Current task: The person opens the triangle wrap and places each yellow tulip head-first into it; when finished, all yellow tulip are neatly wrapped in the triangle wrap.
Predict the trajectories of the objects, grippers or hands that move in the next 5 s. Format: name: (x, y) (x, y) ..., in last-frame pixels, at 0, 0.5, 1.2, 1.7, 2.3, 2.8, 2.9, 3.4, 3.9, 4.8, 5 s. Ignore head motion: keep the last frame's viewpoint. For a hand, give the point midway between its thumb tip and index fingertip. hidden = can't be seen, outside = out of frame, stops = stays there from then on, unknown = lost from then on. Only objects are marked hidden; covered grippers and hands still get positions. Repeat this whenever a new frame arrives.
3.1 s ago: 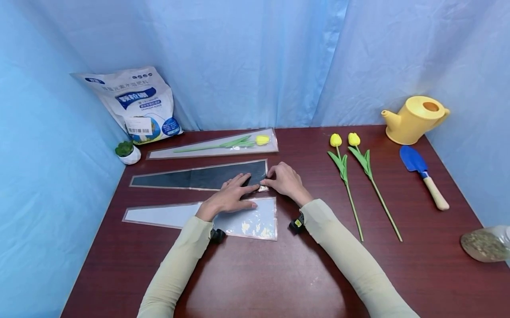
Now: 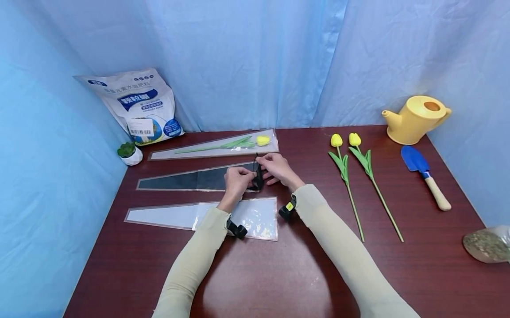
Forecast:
right hand: (262, 159) (267, 162) (273, 167) (275, 168) (275, 164) (304, 157) (312, 156) (356, 160) (384, 171) (377, 185) (379, 185)

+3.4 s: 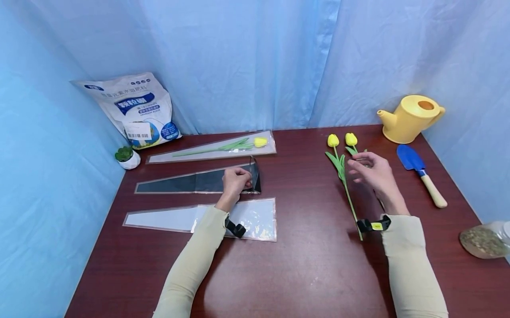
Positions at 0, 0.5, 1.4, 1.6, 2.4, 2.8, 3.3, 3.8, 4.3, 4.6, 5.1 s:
yellow tulip with green stem: (370, 180) (370, 180) (371, 180) (373, 180) (374, 176) (376, 174) (373, 171) (370, 169) (367, 166) (360, 162) (341, 158)
right hand: (353, 159) (380, 170) (374, 184) (376, 184) (374, 179) (376, 176) (372, 174) (368, 169) (366, 166) (359, 163) (340, 157)

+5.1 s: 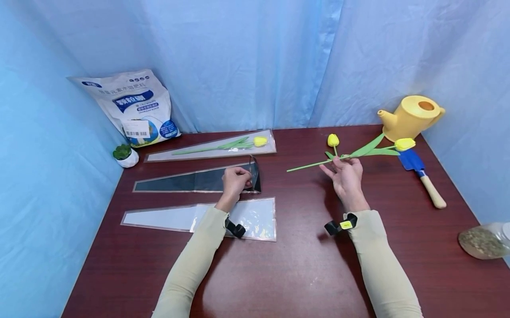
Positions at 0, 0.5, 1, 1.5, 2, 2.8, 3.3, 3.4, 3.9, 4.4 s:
yellow tulip with green stem: (342, 158) (324, 156) (311, 154) (309, 153) (310, 152) (295, 155) (288, 158) (288, 158) (274, 162) (268, 162)
left hand: (256, 174) (255, 174) (255, 174) (255, 174) (257, 170) (262, 166) stops
right hand: (340, 157) (323, 154) (310, 153) (307, 151) (307, 150) (303, 147) (299, 150) (300, 150) (296, 151) (296, 151)

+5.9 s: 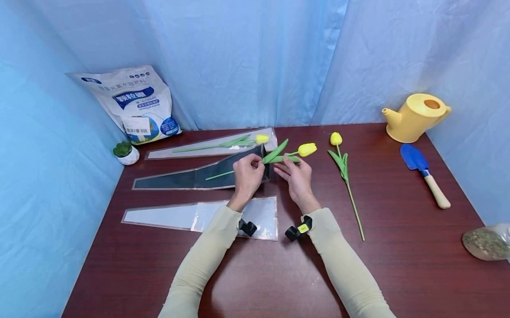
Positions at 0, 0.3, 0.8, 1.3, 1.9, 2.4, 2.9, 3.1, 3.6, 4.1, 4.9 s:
yellow tulip with green stem: (254, 165) (256, 166) (251, 167) (242, 168) (240, 170) (243, 169) (244, 168) (244, 168) (243, 169) (238, 171) (222, 174)
left hand: (266, 162) (266, 161) (266, 161) (269, 160) (276, 161) (257, 153) (252, 166) (254, 167) (251, 163) stops

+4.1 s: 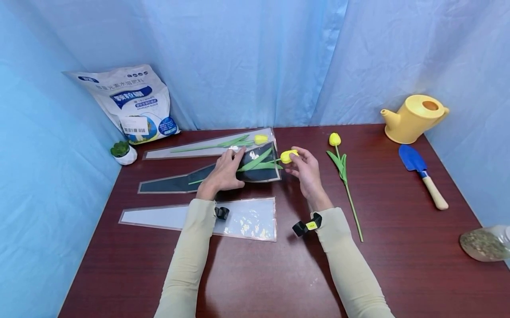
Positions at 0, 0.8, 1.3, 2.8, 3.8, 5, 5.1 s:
yellow tulip with green stem: (237, 171) (221, 175) (213, 176) (213, 172) stops
left hand: (250, 164) (251, 164) (251, 164) (250, 169) (249, 173) (262, 217) (262, 216)
right hand: (294, 151) (285, 157) (278, 160) (281, 175) (287, 187) (276, 217) (276, 216)

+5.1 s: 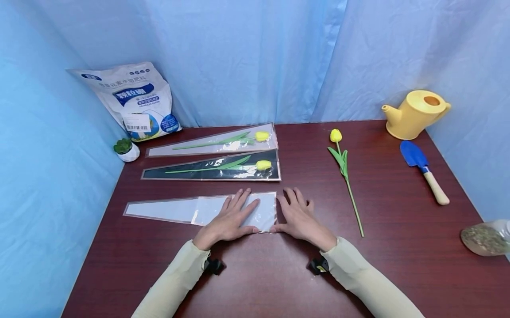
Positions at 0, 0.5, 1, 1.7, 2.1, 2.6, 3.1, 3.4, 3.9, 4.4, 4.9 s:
left hand: (263, 212) (266, 208) (269, 198) (273, 196) (267, 199) (267, 201) (269, 200) (267, 198) stops
right hand: (277, 212) (272, 211) (277, 192) (277, 186) (273, 188) (270, 187) (274, 186) (278, 192) (285, 197) (285, 197) (293, 190)

